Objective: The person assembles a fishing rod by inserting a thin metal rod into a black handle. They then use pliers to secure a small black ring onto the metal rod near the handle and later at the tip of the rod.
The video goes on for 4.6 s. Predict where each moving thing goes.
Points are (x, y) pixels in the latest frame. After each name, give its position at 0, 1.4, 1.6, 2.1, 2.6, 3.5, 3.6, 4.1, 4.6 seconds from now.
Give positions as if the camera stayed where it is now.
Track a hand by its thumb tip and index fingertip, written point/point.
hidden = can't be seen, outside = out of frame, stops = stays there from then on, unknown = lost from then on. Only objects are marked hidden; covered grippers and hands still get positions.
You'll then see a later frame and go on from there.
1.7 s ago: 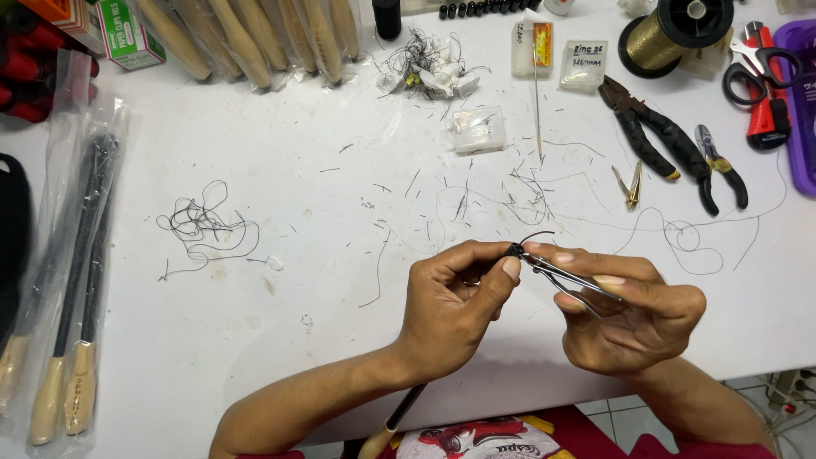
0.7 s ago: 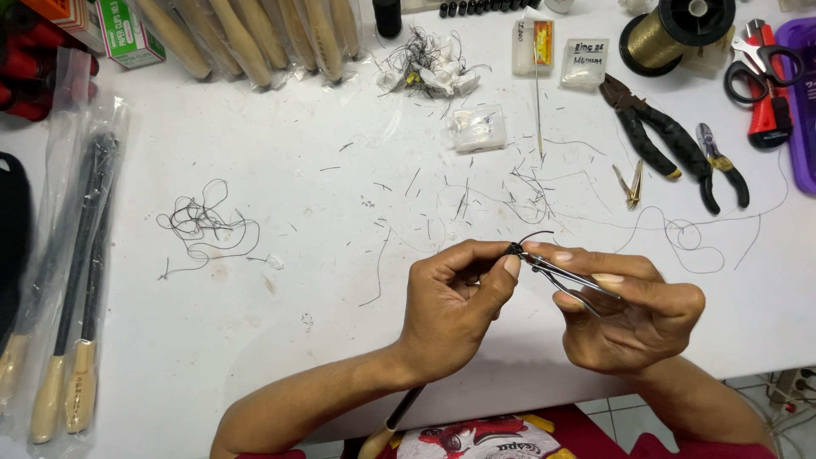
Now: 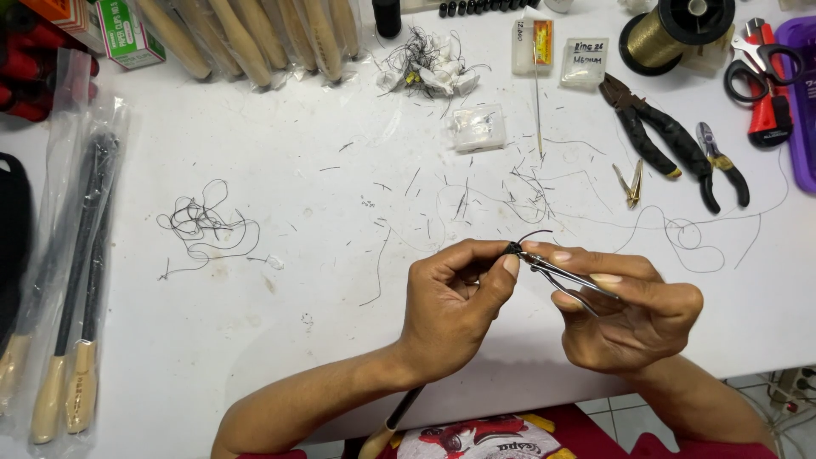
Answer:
black telescopic fishing rod with wooden handle: (414, 393) (415, 394) (415, 394) (415, 393) (415, 393) (418, 391) (420, 390) (423, 364) (506, 309)
silver nail clipper: (566, 278) (564, 277) (564, 277) (566, 277) (566, 278) (570, 277) (578, 273) (547, 293) (527, 306)
left hand: (511, 262)/(520, 254) (512, 261)/(521, 253) (511, 260)/(519, 252) (511, 261)/(521, 255) (512, 261)/(521, 254) (514, 266)/(523, 253) (515, 267)/(523, 252) (485, 249)/(493, 237) (542, 311)/(549, 295)
right hand: (566, 296)/(618, 281) (562, 296)/(616, 279) (561, 296)/(615, 280) (566, 299)/(621, 281) (566, 301)/(621, 284) (572, 303)/(628, 284) (573, 300)/(638, 275) (520, 288)/(525, 280) (437, 400)/(427, 370)

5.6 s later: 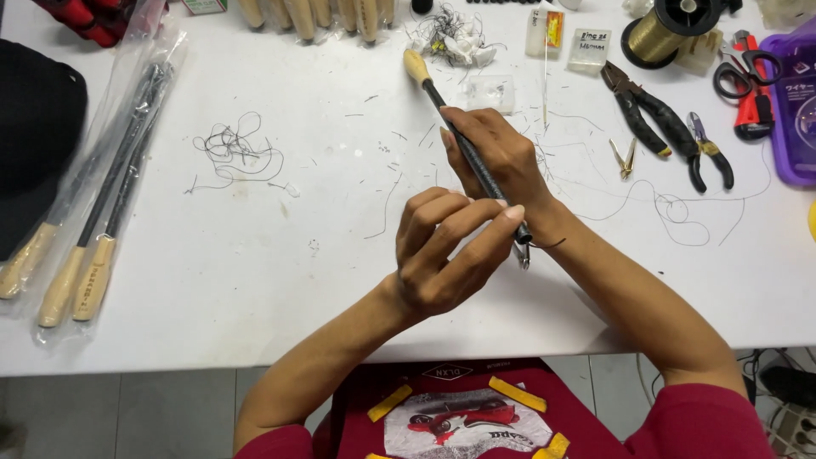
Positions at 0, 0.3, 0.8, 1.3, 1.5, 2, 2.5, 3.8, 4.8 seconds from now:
black telescopic fishing rod with wooden handle: (467, 150) (451, 144) (459, 142) (457, 144) (457, 144) (471, 167) (431, 209) (315, 284) (457, 305)
left hand: (509, 219)/(522, 212) (491, 213)/(487, 207) (503, 211)/(501, 205) (500, 211)/(495, 205) (499, 211)/(494, 208) (522, 247)/(527, 251) (554, 244)/(587, 241) (460, 253)/(490, 239) (448, 323)/(464, 296)
right hand: (448, 133)/(443, 113) (441, 143)/(460, 105) (463, 162)/(483, 128) (463, 171)/(483, 133) (464, 173)/(483, 133) (464, 179)/(466, 148) (467, 228)/(458, 181) (526, 234)/(508, 235) (508, 245)/(504, 238)

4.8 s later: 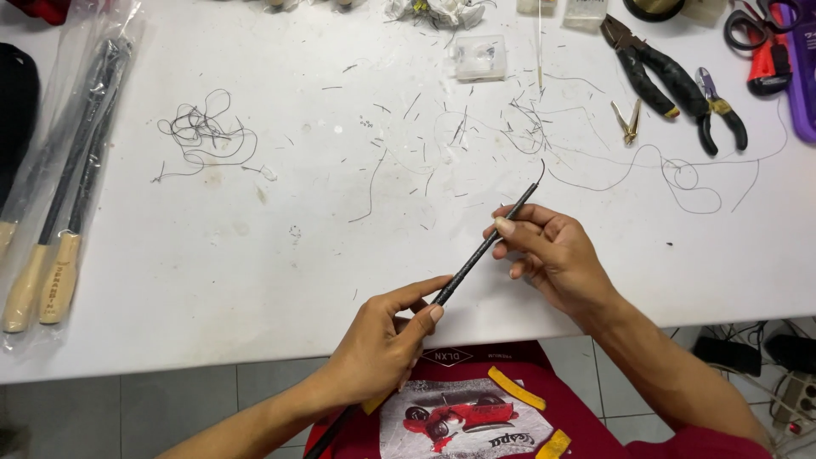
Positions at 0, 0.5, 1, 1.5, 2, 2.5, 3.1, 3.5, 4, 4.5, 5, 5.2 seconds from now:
black telescopic fishing rod with wooden handle: (449, 289) (454, 282) (457, 285) (457, 287) (456, 278) (454, 278) (455, 236) (452, 202) (444, 156) (429, 146) (423, 153) (420, 152)
left hand: (439, 310)/(456, 279) (448, 299)/(465, 269) (449, 301)/(464, 272) (449, 304)/(465, 275) (447, 297)/(461, 267) (446, 295)/(460, 266) (448, 246)/(456, 223) (447, 211)/(454, 201) (442, 165)/(449, 162) (429, 106)/(453, 130) (427, 125)/(443, 146) (418, 134)/(435, 156)
right hand: (502, 222)/(497, 214) (497, 233)/(492, 227) (544, 175)/(536, 186) (560, 157)/(557, 171) (564, 141)/(546, 160) (573, 108)/(560, 129) (490, 172)/(485, 164) (465, 168)/(468, 147) (461, 104)/(467, 87) (444, 84)/(452, 68) (501, 116)/(498, 114) (527, 116)/(523, 134)

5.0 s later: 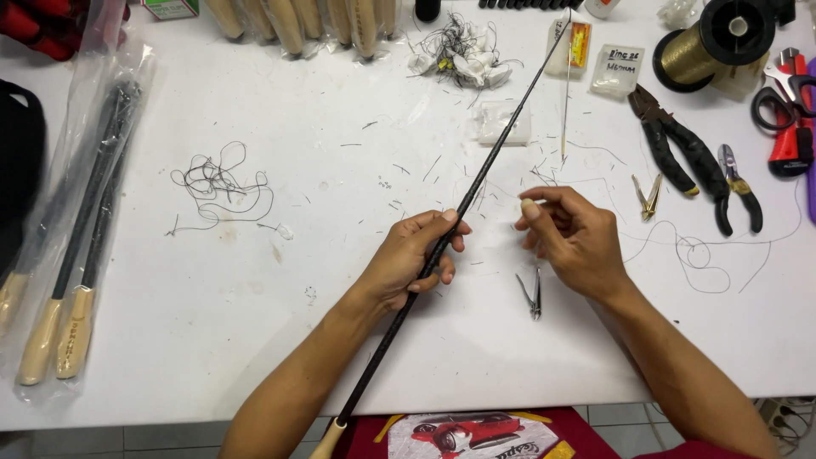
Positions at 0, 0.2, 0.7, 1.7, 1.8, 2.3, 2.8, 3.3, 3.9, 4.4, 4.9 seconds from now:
black telescopic fishing rod with wooden handle: (446, 238) (443, 238) (432, 240) (433, 233) (438, 237) (442, 249) (454, 283) (453, 307) (458, 310) (451, 315) (452, 320)
left hand: (452, 212)/(466, 232) (443, 222)/(457, 241) (434, 219)/(448, 240) (435, 214)/(449, 236) (439, 218)/(452, 240) (445, 227)/(459, 250) (468, 252)/(483, 263) (474, 270)/(492, 271) (474, 280)/(492, 250) (470, 279)/(489, 250) (475, 283)/(494, 257)
right hand: (527, 206)/(522, 198) (552, 208)/(546, 222) (541, 217)/(538, 232) (548, 222)/(554, 237) (548, 222)/(555, 236) (558, 212)/(559, 230) (547, 194)/(535, 205) (507, 220)/(505, 240) (530, 199)/(521, 214) (509, 224)/(511, 243) (551, 186)/(538, 193)

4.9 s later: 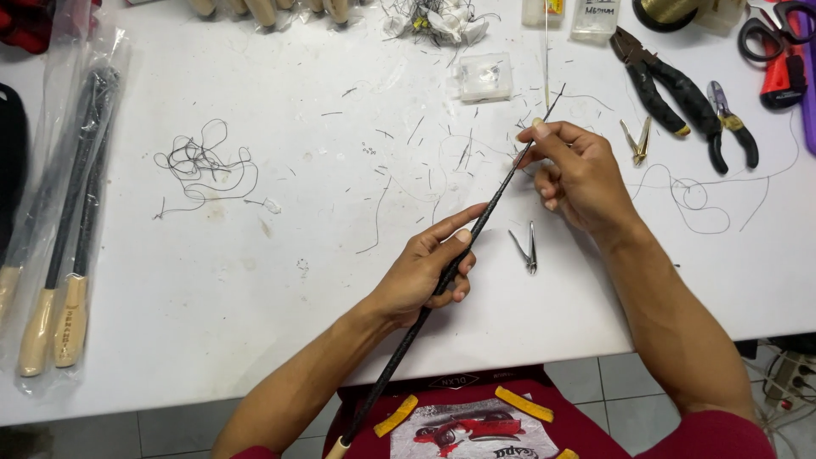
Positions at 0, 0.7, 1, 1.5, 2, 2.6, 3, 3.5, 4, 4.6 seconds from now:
black telescopic fishing rod with wooden handle: (446, 275) (441, 283) (440, 284) (435, 292) (424, 308) (408, 298) (375, 280) (340, 263) (344, 257) (344, 257)
silver nail clipper: (528, 250) (528, 250) (528, 250) (528, 250) (528, 250) (528, 250) (510, 226) (396, 133) (386, 133) (384, 132)
left hand: (465, 233)/(484, 208) (463, 232)/(481, 205) (462, 231)/(480, 204) (464, 232)/(482, 208) (461, 230)/(479, 204) (437, 204)/(457, 208) (382, 173)/(408, 175) (330, 153)/(356, 153) stops
right hand: (535, 127)/(523, 140) (515, 150)/(509, 163) (508, 158)/(502, 172) (527, 136)/(519, 150) (509, 158)/(502, 171) (512, 223)/(529, 213) (504, 233)/(514, 238) (395, 146)/(399, 115) (383, 144)/(387, 123) (378, 143)/(385, 122)

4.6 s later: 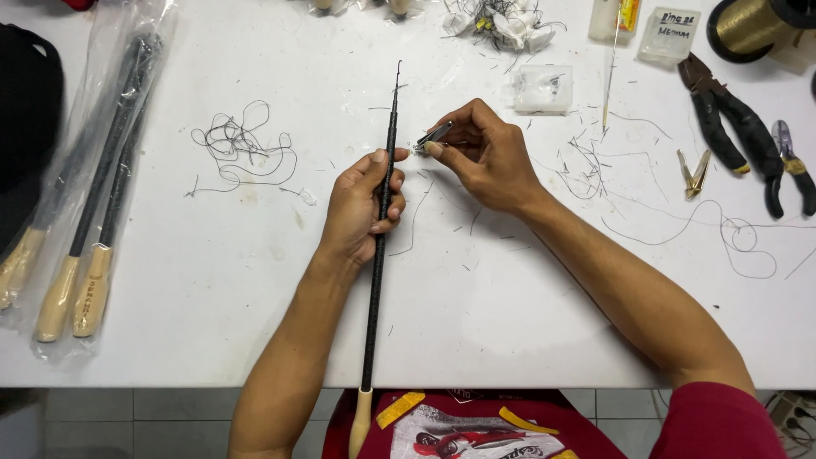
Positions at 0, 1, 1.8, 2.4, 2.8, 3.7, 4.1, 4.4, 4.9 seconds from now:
silver nail clipper: (433, 136) (429, 137) (430, 133) (428, 135) (421, 140) stops
left hand: (379, 150)/(404, 154) (374, 147)/(398, 149) (373, 147)/(399, 151) (366, 144)/(392, 146) stops
right hand: (430, 148)/(439, 128) (428, 148)/(436, 128) (428, 146)/(434, 125) (425, 148)/(432, 127) (420, 153)/(425, 132) stops

